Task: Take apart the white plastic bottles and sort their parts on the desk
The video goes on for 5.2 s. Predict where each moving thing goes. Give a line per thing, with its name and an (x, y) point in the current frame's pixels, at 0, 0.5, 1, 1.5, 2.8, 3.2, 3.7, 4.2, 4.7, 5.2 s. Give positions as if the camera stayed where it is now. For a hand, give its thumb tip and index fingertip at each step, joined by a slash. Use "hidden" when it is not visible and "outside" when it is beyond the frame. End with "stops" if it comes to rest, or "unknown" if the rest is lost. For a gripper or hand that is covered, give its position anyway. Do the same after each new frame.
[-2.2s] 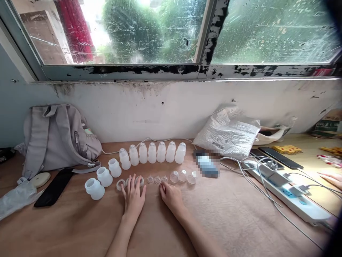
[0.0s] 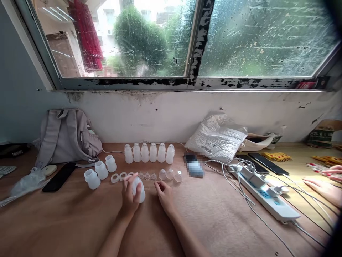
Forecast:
white plastic bottle body: (139, 193) (153, 202) (155, 205) (157, 207) (155, 198) (154, 211) (153, 208) (148, 190) (132, 179) (120, 158)
clear dome bottle cap: hidden (161, 177) (164, 183) (170, 181) (181, 183) stops
white screw collar ring: hidden (158, 186) (162, 189) (165, 192) (160, 187) (160, 191) (160, 189) (164, 182) (163, 185) (160, 187)
clear silicone nipple: hidden hidden hidden hidden hidden (163, 185) (162, 183) (168, 178) (166, 181) (163, 183)
left hand: (138, 183)/(137, 173) (159, 203)/(155, 187) (156, 200)/(163, 202) (160, 209)/(166, 202) (157, 203)/(156, 189) (155, 208)/(161, 203) (155, 196)/(161, 198) (154, 194)/(149, 182) (135, 182)/(133, 170) (122, 157)/(120, 150)
right hand: (156, 182)/(154, 186) (164, 177)/(157, 177) (166, 175)/(163, 180) (174, 174)/(171, 177) (153, 185)/(154, 186) (158, 188)/(154, 185) (164, 179)/(162, 183) (169, 177)/(165, 175) (167, 178)/(163, 177) (164, 179)/(161, 179)

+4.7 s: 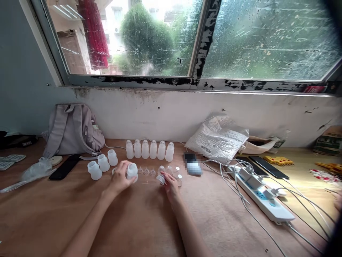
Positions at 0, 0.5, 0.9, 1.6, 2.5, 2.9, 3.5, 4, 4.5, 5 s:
white plastic bottle body: (131, 172) (121, 152) (122, 156) (119, 155) stops
white plastic bottle body: (130, 152) (130, 152) (130, 152) (130, 152) (130, 152) (130, 152) (129, 151) (132, 151) (142, 186) (154, 193)
clear dome bottle cap: (129, 143) (129, 143) (129, 143) (129, 143) (129, 143) (129, 143) (128, 143) (130, 145) (144, 180) (163, 181)
white screw collar ring: (161, 180) (158, 182) (155, 183) (142, 188) (113, 181) (113, 178) stops
clear silicone nipple: (164, 176) (161, 178) (158, 180) (146, 187) (139, 176) stops
left hand: (134, 175)/(133, 164) (124, 151)/(122, 145) (123, 155)/(121, 148) (146, 192)/(146, 183) (115, 183)/(112, 178) (115, 180)/(111, 173) (128, 150)/(127, 143) (132, 145)/(130, 141) (143, 182)/(143, 172) (157, 197)/(156, 182)
right hand: (165, 174)/(162, 172) (162, 174)/(159, 174) (159, 176)/(155, 177) (146, 185)/(145, 185) (140, 178)/(139, 176) (141, 178)/(141, 173) (144, 179)/(145, 177) (156, 184)/(155, 183) (157, 182)/(156, 182) (160, 179)/(158, 176)

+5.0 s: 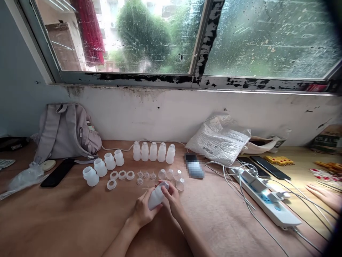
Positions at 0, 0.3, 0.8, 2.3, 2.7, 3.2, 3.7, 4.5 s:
white plastic bottle body: (155, 198) (158, 199) (152, 209) (149, 194) (150, 193) (155, 201) (156, 201) (150, 208)
clear dome bottle cap: (165, 186) (169, 186) (169, 187) (177, 182) (173, 183) stops
white screw collar ring: (162, 189) (165, 191) (163, 194) (155, 187) (155, 187) (162, 193) (165, 193) (160, 191)
clear silicone nipple: hidden hidden hidden (159, 183) (159, 183) (166, 191) (168, 190) (163, 186)
left hand: (159, 204)/(157, 188) (165, 206)/(163, 195) (157, 201)/(163, 203) (153, 198)/(151, 184) (153, 198)/(151, 183) (160, 206)/(159, 191) (164, 209)/(162, 194) (150, 192)/(163, 200)
right hand: (163, 186)/(160, 182) (167, 184)/(165, 182) (167, 185)/(163, 184) (171, 181)/(175, 175) (168, 182)/(173, 177) (158, 189)/(158, 189) (159, 189)/(160, 191) (166, 184)/(163, 187)

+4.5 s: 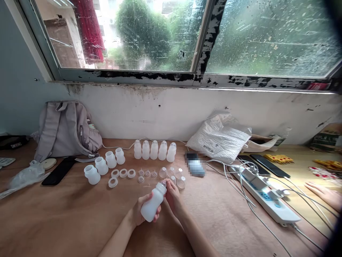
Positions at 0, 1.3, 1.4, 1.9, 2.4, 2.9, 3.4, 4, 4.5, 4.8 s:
white plastic bottle body: (152, 206) (129, 155) (127, 151) (129, 152) stops
white screw collar ring: (161, 189) (160, 191) (159, 192) (154, 197) (154, 197) (153, 193) (149, 195) (149, 200) (128, 188) (125, 184)
clear silicone nipple: (164, 184) (164, 187) (163, 188) (156, 192) (156, 192) (157, 189) (154, 193) (153, 198) (150, 185) (148, 181)
left hand: (151, 190)/(164, 198) (132, 153)/(130, 143) (131, 149)/(129, 141) (132, 152)/(130, 146) (131, 152)/(129, 146) (135, 156)/(134, 148) (151, 200)/(153, 189) (151, 205)/(152, 195) (129, 192)/(128, 187) (126, 186)/(124, 181)
right hand: (167, 182)/(164, 185) (166, 185)/(162, 183) (164, 185)/(161, 184) (157, 189)/(153, 189) (157, 190)/(153, 189) (158, 186)/(156, 188) (152, 194)/(153, 191) (155, 200)/(152, 196) (152, 186)/(151, 181) (150, 181)/(149, 178)

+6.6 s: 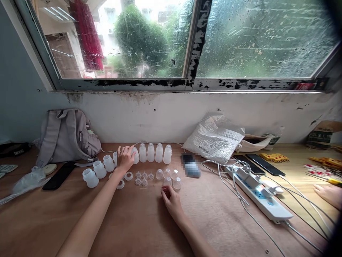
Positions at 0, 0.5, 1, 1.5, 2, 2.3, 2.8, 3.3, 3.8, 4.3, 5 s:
white plastic bottle body: (135, 156) (145, 189) (152, 194) (162, 206) (161, 210) (162, 207) (130, 202) (131, 202) (148, 214) (151, 210) (142, 215)
clear dome bottle cap: (133, 150) (142, 178) (154, 182) (174, 200) (173, 199) (173, 194) (167, 180) (160, 181) stops
white screw collar ring: hidden hidden (153, 186) (170, 201) (168, 203) (168, 200) (132, 190) (133, 192) (153, 202) (156, 199) (150, 193)
clear silicone nipple: hidden hidden hidden hidden hidden hidden (133, 186) (135, 186) (155, 197) (159, 194) (152, 187)
left hand: (134, 152)/(135, 146) (141, 184)/(144, 173) (156, 197)/(150, 179) (159, 215)/(164, 195) (157, 224)/(164, 201) (151, 219)/(158, 197) (135, 204)/(131, 191) (136, 207)/(133, 193) (149, 227)/(151, 212) (153, 222)/(154, 209) (143, 213)/(153, 204)
right hand: (163, 191)/(162, 190) (163, 190)/(161, 190) (164, 190)/(162, 187) (168, 197)/(168, 196) (171, 191)/(174, 201) (177, 185)/(178, 196) (162, 183)/(164, 178) (157, 183)/(158, 177) (147, 193)/(155, 201) (150, 191)/(157, 197) (161, 183)/(158, 185)

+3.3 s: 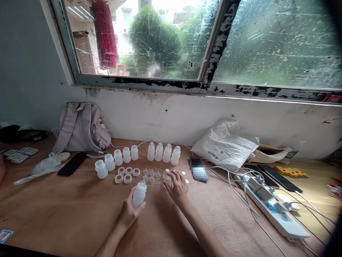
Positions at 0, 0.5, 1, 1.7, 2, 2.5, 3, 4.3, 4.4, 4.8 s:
white plastic bottle body: (138, 197) (154, 210) (158, 207) (150, 210) (152, 216) (142, 185) (142, 151) stops
white screw collar ring: (142, 187) (161, 199) (165, 197) (159, 190) (162, 196) (164, 189) (154, 202) (153, 190) (154, 190) (153, 194)
clear silicone nipple: (144, 182) (163, 194) (167, 192) (161, 185) (165, 191) (168, 186) (156, 199) (157, 191) (158, 191) (157, 194)
left hand: (144, 202)/(141, 188) (156, 222)/(158, 209) (161, 218)/(162, 206) (152, 208)/(161, 201) (156, 214)/(163, 207) (144, 181)/(144, 172) (145, 153)/(142, 146) (144, 189)/(152, 179) (147, 197)/(155, 184) (153, 200)/(158, 189)
right hand: (165, 181)/(166, 176) (156, 190)/(163, 198) (159, 188)/(166, 196) (170, 182)/(166, 184) (166, 185)/(166, 190) (171, 182)/(168, 183) (154, 193)/(155, 197) (156, 193)/(157, 191) (156, 194)/(157, 191) (157, 196)/(156, 194)

